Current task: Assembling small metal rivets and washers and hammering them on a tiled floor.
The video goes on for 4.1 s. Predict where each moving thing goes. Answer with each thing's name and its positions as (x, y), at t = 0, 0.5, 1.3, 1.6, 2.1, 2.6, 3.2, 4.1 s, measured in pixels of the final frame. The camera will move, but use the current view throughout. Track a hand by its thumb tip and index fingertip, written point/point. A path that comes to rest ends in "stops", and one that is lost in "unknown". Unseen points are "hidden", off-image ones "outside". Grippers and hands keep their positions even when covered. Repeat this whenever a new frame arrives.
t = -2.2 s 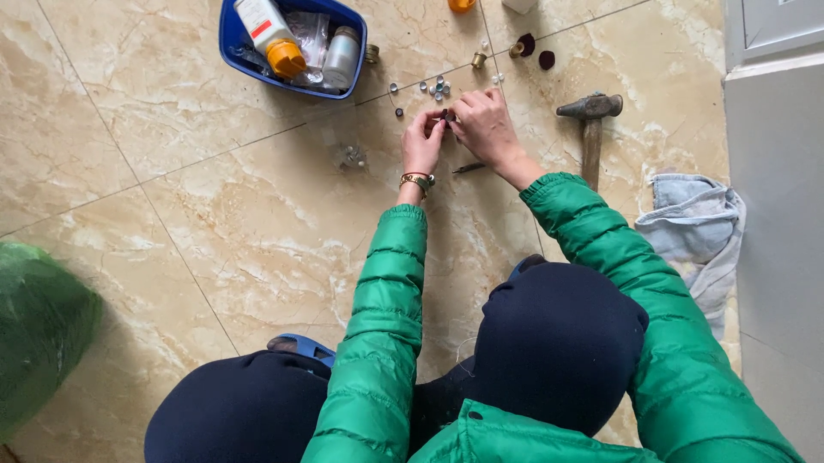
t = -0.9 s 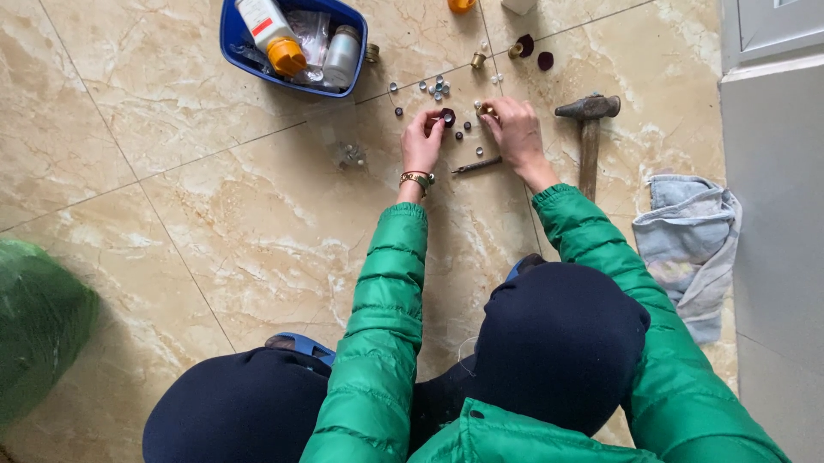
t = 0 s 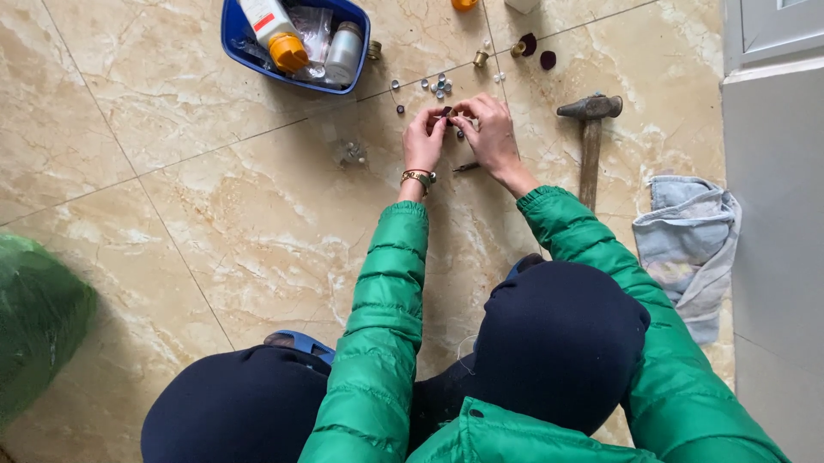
small brass plunger: hidden hidden (442, 116) (448, 117) (468, 85) stops
right hand: (448, 120)/(452, 111) (448, 119)/(453, 110) (447, 121)/(450, 115) (446, 120)/(448, 114) (460, 84)/(462, 71) (440, 88)/(445, 87) (476, 116)/(478, 110) (483, 124)/(482, 120)

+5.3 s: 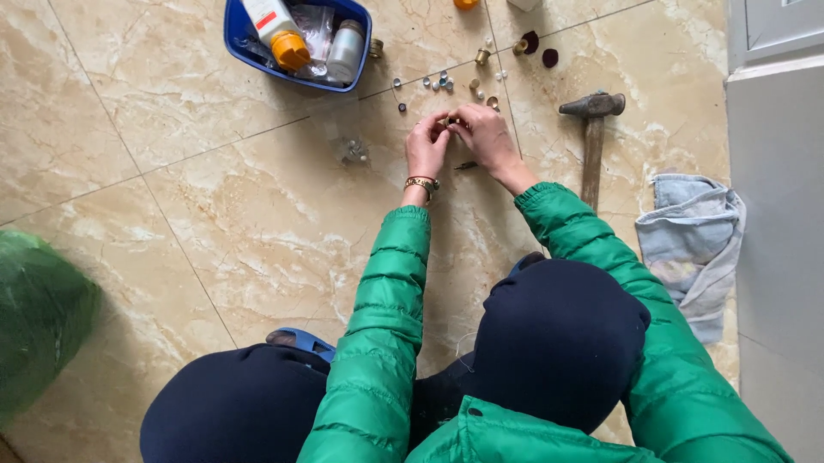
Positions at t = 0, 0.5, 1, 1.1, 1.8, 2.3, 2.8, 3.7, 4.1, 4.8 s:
right hand: (449, 126)/(448, 118) (484, 122)/(485, 112) (485, 120)/(482, 115) (484, 120)/(481, 117) (480, 113)/(481, 114) (479, 131)/(479, 125) stops

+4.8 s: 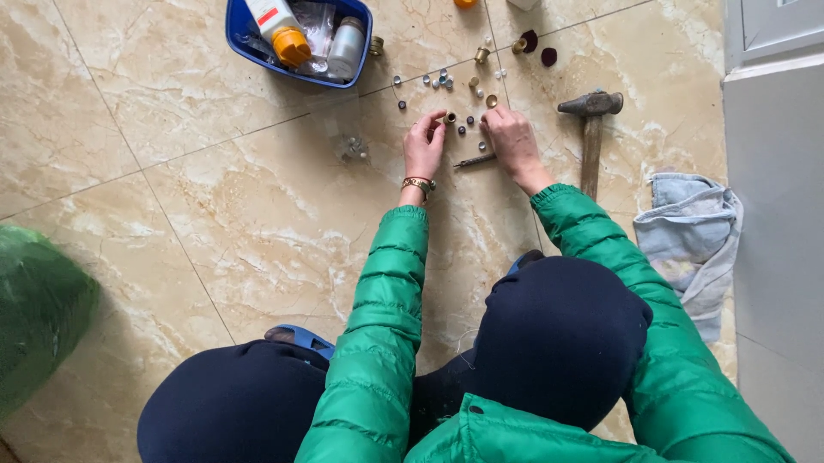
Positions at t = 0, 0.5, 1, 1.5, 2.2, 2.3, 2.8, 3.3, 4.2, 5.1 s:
small silver button back: (483, 125) (483, 125) (483, 125) (482, 123) hidden hidden hidden (486, 126) (459, 118) (454, 117)
left hand: (443, 128)/(447, 112) (444, 128)/(445, 107) (444, 128)/(446, 110) (444, 128)/(446, 112) (442, 128)/(445, 111) (435, 127)/(438, 112) (492, 137)/(484, 121) (485, 127)/(490, 122) (443, 129)/(437, 116) (449, 115)/(451, 105)
right hand: (480, 125)/(484, 121) (491, 103)/(491, 101) (487, 122)/(490, 124) (486, 120)/(481, 113) (477, 121)/(482, 118) (479, 119)/(485, 117) (495, 133)/(489, 117) (491, 137)/(488, 125) (462, 115)/(461, 113) (456, 112)/(458, 109)

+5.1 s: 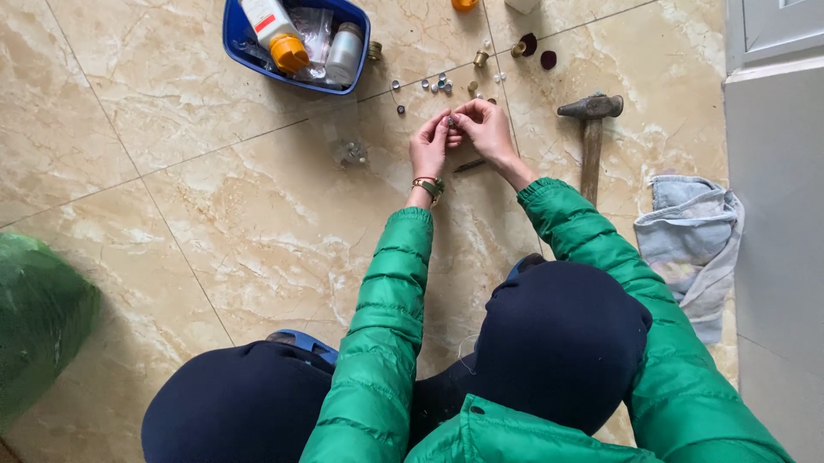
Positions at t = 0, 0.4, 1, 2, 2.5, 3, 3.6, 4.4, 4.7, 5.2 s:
small brass plunger: (472, 86) (472, 86) (472, 86) (472, 86) (472, 86) (472, 86) (472, 86) (472, 86) (472, 86) (444, 122)
left hand: (444, 119)/(447, 109) (446, 122)/(450, 112) (443, 124)/(448, 115) (442, 125)/(445, 114) (444, 126)/(450, 116) (443, 128)/(448, 117) (445, 126)/(449, 116) (460, 136)/(453, 105) (452, 134)/(450, 118) (446, 132)/(445, 117)
right hand: (452, 116)/(454, 113) (457, 118)/(455, 112) (455, 121)/(452, 113) (454, 125)/(447, 123) (454, 126)/(449, 126) (451, 125)/(453, 126) (456, 125)/(449, 123) (477, 130)/(476, 116) (474, 104)/(471, 84) (446, 118)/(442, 114)

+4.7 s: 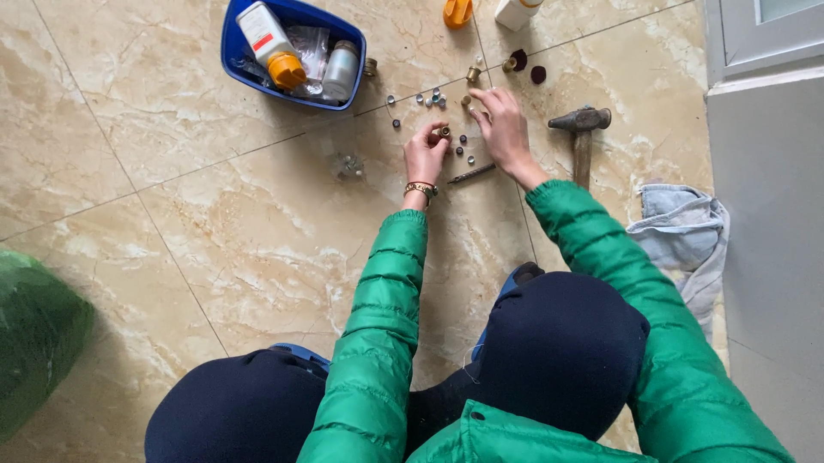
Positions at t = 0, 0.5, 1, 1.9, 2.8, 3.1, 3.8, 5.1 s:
wooden-handled hammer: (582, 148) (582, 148) (582, 148) (582, 148) (582, 148) (582, 148) (586, 155) (506, 150)
small brass plunger: (466, 102) (441, 127) (439, 129) (438, 129) (440, 133) stops
right hand: (471, 110)/(468, 91) (444, 123)/(440, 120) (441, 122)/(438, 118) (453, 140)/(443, 132) (434, 135)/(441, 132) (448, 130)/(452, 121) (567, 169)/(596, 159) (494, 158)/(503, 161)

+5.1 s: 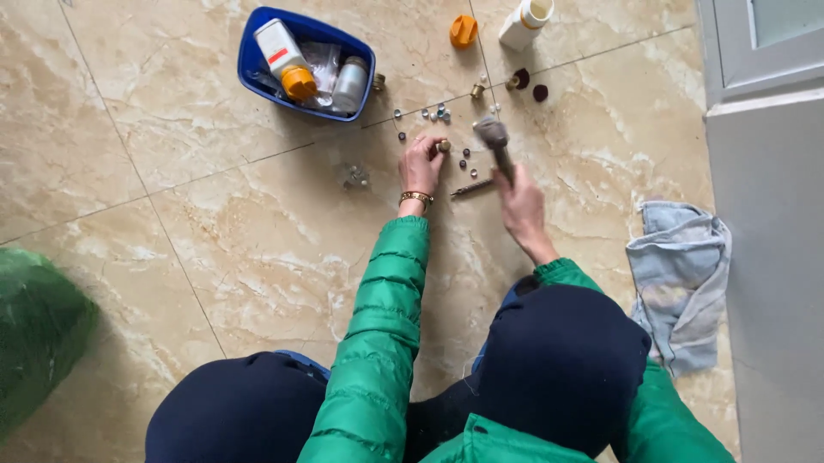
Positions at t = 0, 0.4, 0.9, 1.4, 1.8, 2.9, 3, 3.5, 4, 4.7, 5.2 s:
wooden-handled hammer: (503, 161) (576, 166) stops
thin metal punch: (472, 188) (472, 188) (472, 188) (472, 188) (472, 188) (477, 172) (479, 161) (458, 155) (456, 157) (460, 188) (460, 188)
small brass plunger: (444, 144) (445, 146) (446, 150) (487, 137) (490, 144) (490, 144) (490, 144) (490, 144) (490, 144) (490, 144) hidden
right hand: (492, 168)/(501, 172) (563, 177)/(584, 174) (440, 158)/(442, 146) (476, 143)/(485, 137) (439, 158)/(438, 145) (481, 178)/(489, 172) (484, 170)/(490, 166) (457, 159)/(460, 158) (472, 156)/(475, 161) (464, 168)/(465, 167) (448, 151)/(447, 148)

